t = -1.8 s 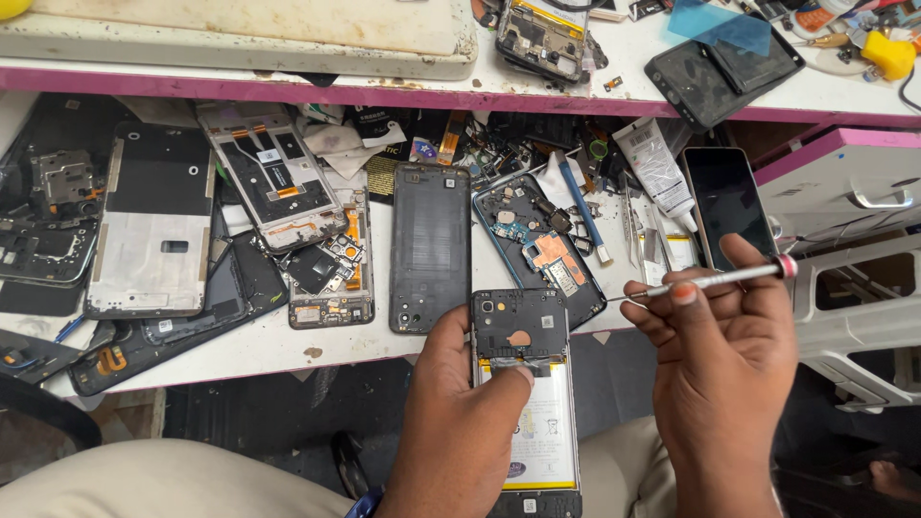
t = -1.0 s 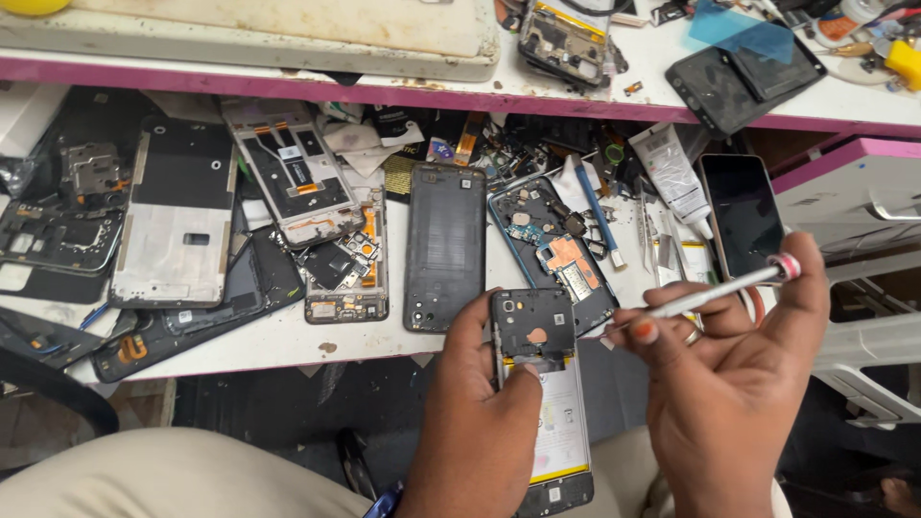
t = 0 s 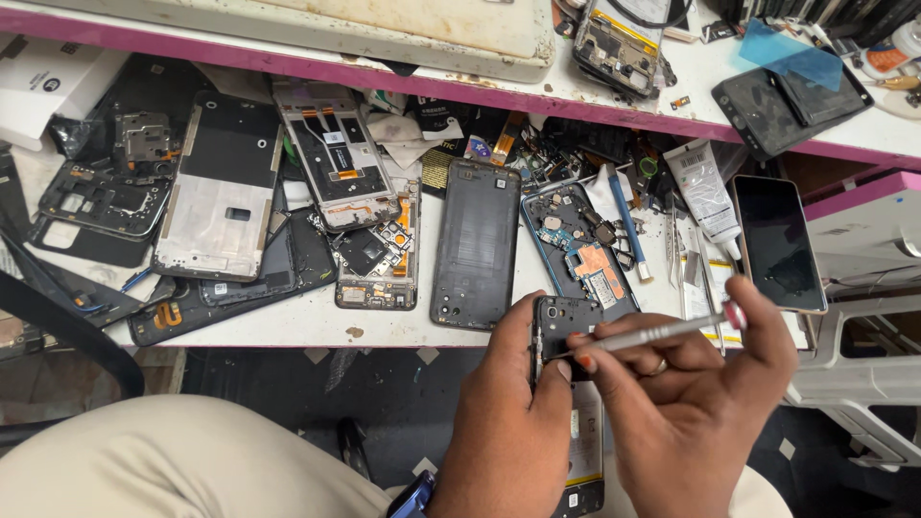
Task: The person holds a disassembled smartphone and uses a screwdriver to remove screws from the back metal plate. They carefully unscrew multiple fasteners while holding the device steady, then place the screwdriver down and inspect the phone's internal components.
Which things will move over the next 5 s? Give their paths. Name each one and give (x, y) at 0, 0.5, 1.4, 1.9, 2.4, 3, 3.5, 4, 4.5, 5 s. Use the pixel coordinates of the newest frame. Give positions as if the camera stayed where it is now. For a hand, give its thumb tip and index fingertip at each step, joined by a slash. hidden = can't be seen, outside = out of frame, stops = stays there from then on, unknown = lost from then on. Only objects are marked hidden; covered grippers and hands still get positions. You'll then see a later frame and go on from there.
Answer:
opened smartphone with exposed white battery: (570, 406) (558, 405) (558, 411) (567, 408) (567, 417) (560, 412) (542, 399) (546, 394) (547, 399) (558, 409)
silver precision screwdriver with red cap: (651, 334) (651, 361) (643, 362) (725, 346) (679, 400) (694, 383) (722, 316) (713, 317) (720, 326) (688, 342)
left hand: (559, 363)/(535, 296) (545, 364)/(523, 296) (542, 370)/(525, 303) (550, 368)/(526, 295) (579, 361)/(544, 280) (579, 362)/(536, 272) (529, 345)/(498, 271) (526, 352)/(485, 255) (552, 364)/(561, 338) (578, 373)/(573, 346)
right hand: (601, 352)/(729, 293) (621, 361)/(675, 334) (613, 351)/(664, 326) (739, 329)/(804, 298) (686, 348)/(662, 331) (728, 349)/(723, 288) (699, 317)/(799, 271) (702, 315)/(743, 295) (712, 323)/(766, 295) (697, 347)/(753, 293)

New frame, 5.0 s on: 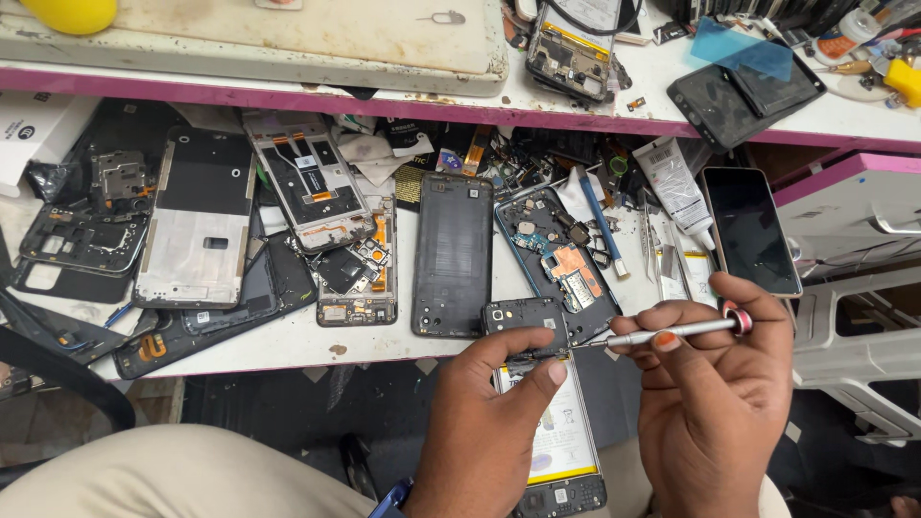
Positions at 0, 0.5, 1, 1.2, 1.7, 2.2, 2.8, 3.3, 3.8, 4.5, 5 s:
opened smartphone with exposed white battery: (544, 409) (559, 423) (554, 410) (552, 408) (548, 403) (547, 401) (542, 398) (544, 401) (535, 403) (533, 411) (540, 418)
silver precision screwdriver with red cap: (665, 334) (673, 339) (670, 339) (667, 339) (666, 340) (668, 340) (658, 337) (669, 337) (651, 333) (640, 336) (631, 338)
left hand: (560, 372)/(555, 345) (575, 388)/(574, 366) (577, 381)/(575, 358) (573, 378)/(573, 371) (570, 378)/(567, 363) (568, 376)/(565, 358) (559, 369)/(560, 352) (545, 354)/(547, 340) (537, 353)/(539, 343) (544, 351)/(545, 344) (549, 368)/(546, 358)
right hand: (673, 338)/(722, 281) (688, 338)/(733, 289) (683, 341)/(726, 290) (678, 341)/(724, 287) (674, 344)/(723, 281) (677, 341)/(723, 283) (635, 338)/(716, 271) (646, 338)/(743, 280) (619, 333)/(671, 284) (625, 334)/(664, 299) (608, 352)/(645, 289)

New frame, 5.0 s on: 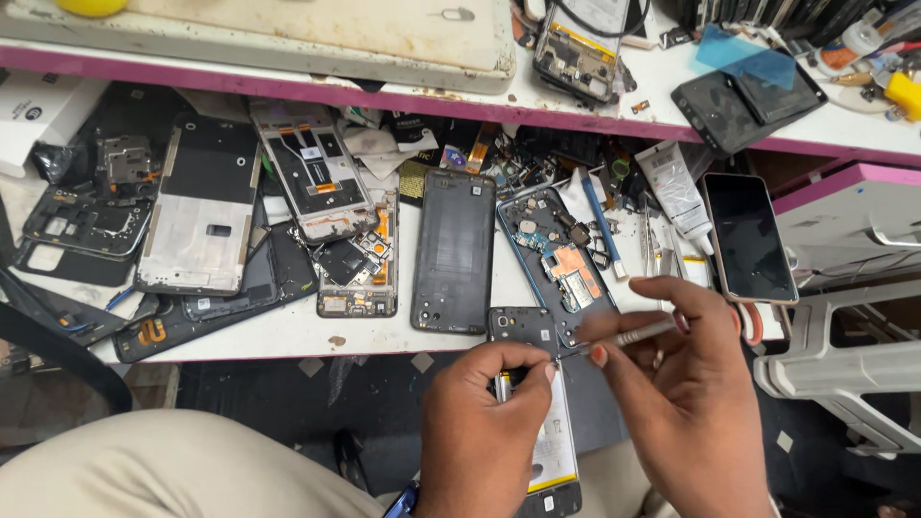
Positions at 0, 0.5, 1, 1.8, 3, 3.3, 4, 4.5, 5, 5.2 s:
opened smartphone with exposed white battery: (535, 414) (535, 396) (538, 395) (542, 400) (543, 402) (548, 408) (549, 412) (543, 422) stops
silver precision screwdriver with red cap: (627, 338) (670, 340) (659, 336) (664, 343) (667, 343) (702, 336) (675, 328) (654, 330) (649, 331) (644, 333)
left hand: (546, 365)/(543, 356) (547, 360)/(539, 341) (552, 363)/(548, 345) (557, 368)/(545, 342) (566, 373)/(549, 350) (565, 377)/(556, 356) (562, 388)/(560, 363) (556, 397)/(554, 375) stops
right hand: (605, 351)/(643, 290) (653, 327)/(743, 269) (637, 327)/(724, 273) (637, 348)/(738, 278) (640, 343)/(749, 276) (665, 327)/(793, 283) (643, 332)/(738, 280) (640, 326)/(675, 307) (633, 330)/(669, 315) (627, 328)/(661, 314)

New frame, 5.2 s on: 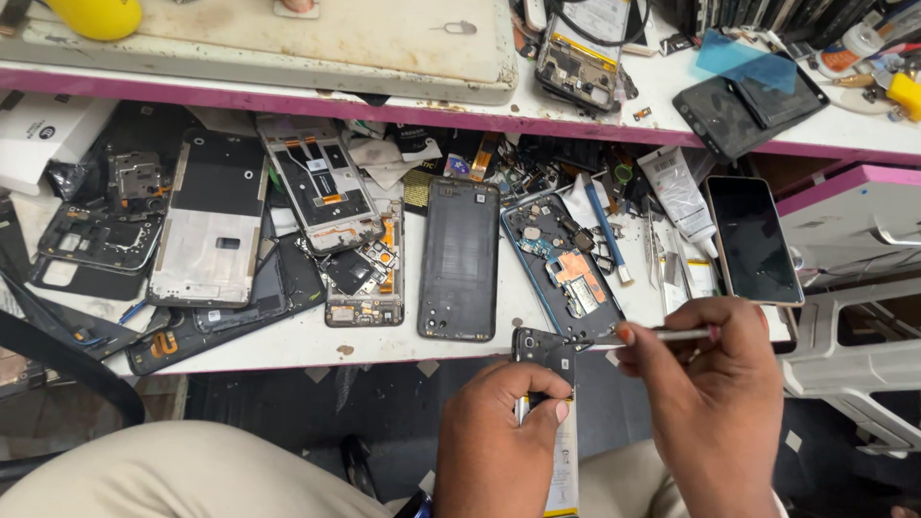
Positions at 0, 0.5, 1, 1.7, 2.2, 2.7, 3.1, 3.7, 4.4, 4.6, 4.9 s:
opened smartphone with exposed white battery: (547, 432) (554, 425) (568, 419) (607, 389) (612, 396) (675, 468) (752, 467) (716, 443) (510, 352) (548, 375) (548, 371)
silver precision screwdriver with red cap: (651, 337) (667, 337) (663, 368) (666, 370) (673, 380) (659, 320) (540, 323) (531, 326) (678, 308) (669, 326) (657, 332)
left hand: (558, 405)/(556, 384) (569, 403)/(567, 376) (572, 369)/(555, 327) (596, 396)/(580, 352) (604, 393)/(599, 359) (655, 440)/(656, 409) (712, 474)/(711, 436) (690, 461)/(675, 371) (534, 337)/(533, 296) (563, 360)/(567, 332) (562, 358)/(571, 336)
right hand: (633, 332)/(667, 318) (637, 333)/(694, 298) (660, 347)/(634, 324) (654, 386)/(647, 366) (652, 386)/(648, 371) (666, 324)/(676, 255) (536, 334)/(598, 260) (526, 338)/(559, 290) (690, 317)/(731, 272) (684, 335)/(721, 277) (671, 338)/(709, 274)

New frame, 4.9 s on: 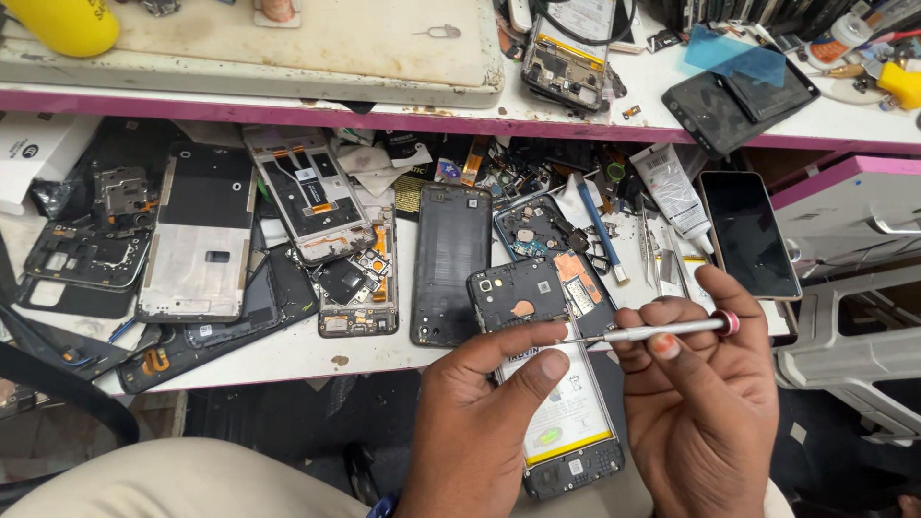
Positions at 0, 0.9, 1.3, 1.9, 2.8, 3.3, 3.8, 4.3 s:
opened smartphone with exposed white battery: (545, 376) (528, 369) (537, 374) (545, 375) (533, 383) (542, 405) (549, 378) (552, 374)
silver precision screwdriver with red cap: (655, 332) (648, 331) (647, 338) (662, 342) (641, 349) (630, 351) (690, 343) (680, 356)
left hand: (559, 362)/(568, 339) (552, 359)/(557, 345) (565, 366)/(560, 359) (572, 386)/(571, 379) (568, 392)/(561, 382) (572, 398)/(563, 395) (562, 369)/(561, 368) (544, 356)/(550, 355)
right hand: (669, 338)/(706, 272) (662, 340)/(703, 272) (657, 344)/(700, 275) (644, 343)/(722, 296) (621, 352)/(656, 333) (607, 352)/(637, 326) (684, 331)/(748, 294) (686, 340)/(743, 309)

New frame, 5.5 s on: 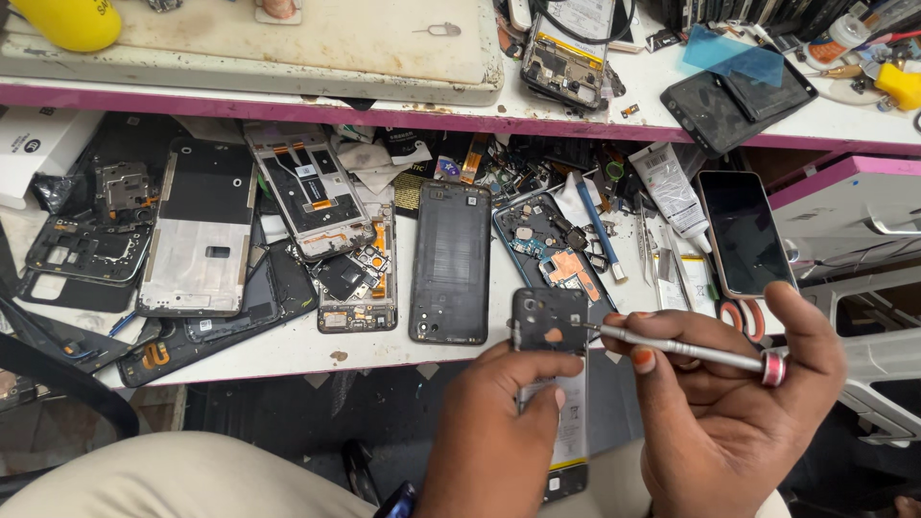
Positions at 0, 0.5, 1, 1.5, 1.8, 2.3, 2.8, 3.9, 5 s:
opened smartphone with exposed white battery: (551, 393) (559, 395) (559, 407) (554, 410) (552, 405) (621, 435) (709, 437) (538, 379) (526, 375)
silver precision screwdriver with red cap: (684, 350) (678, 345) (671, 348) (656, 337) (645, 337) (700, 306) (515, 331) (664, 327) (655, 338)
left hand: (565, 393)/(575, 367) (558, 409)/(585, 388) (551, 426)/(583, 405) (547, 430)/(574, 416) (544, 432)/(571, 416) (602, 441)/(582, 342) (643, 412)/(655, 435) (556, 351)/(556, 326) (550, 356)/(548, 341)
right hand: (653, 347)/(772, 298) (650, 340)/(754, 294) (647, 333)/(686, 322) (645, 330)/(673, 324) (627, 340)/(658, 323) (698, 296)/(719, 284) (532, 332)/(532, 320) (705, 327)/(704, 308) (658, 342)/(693, 292)

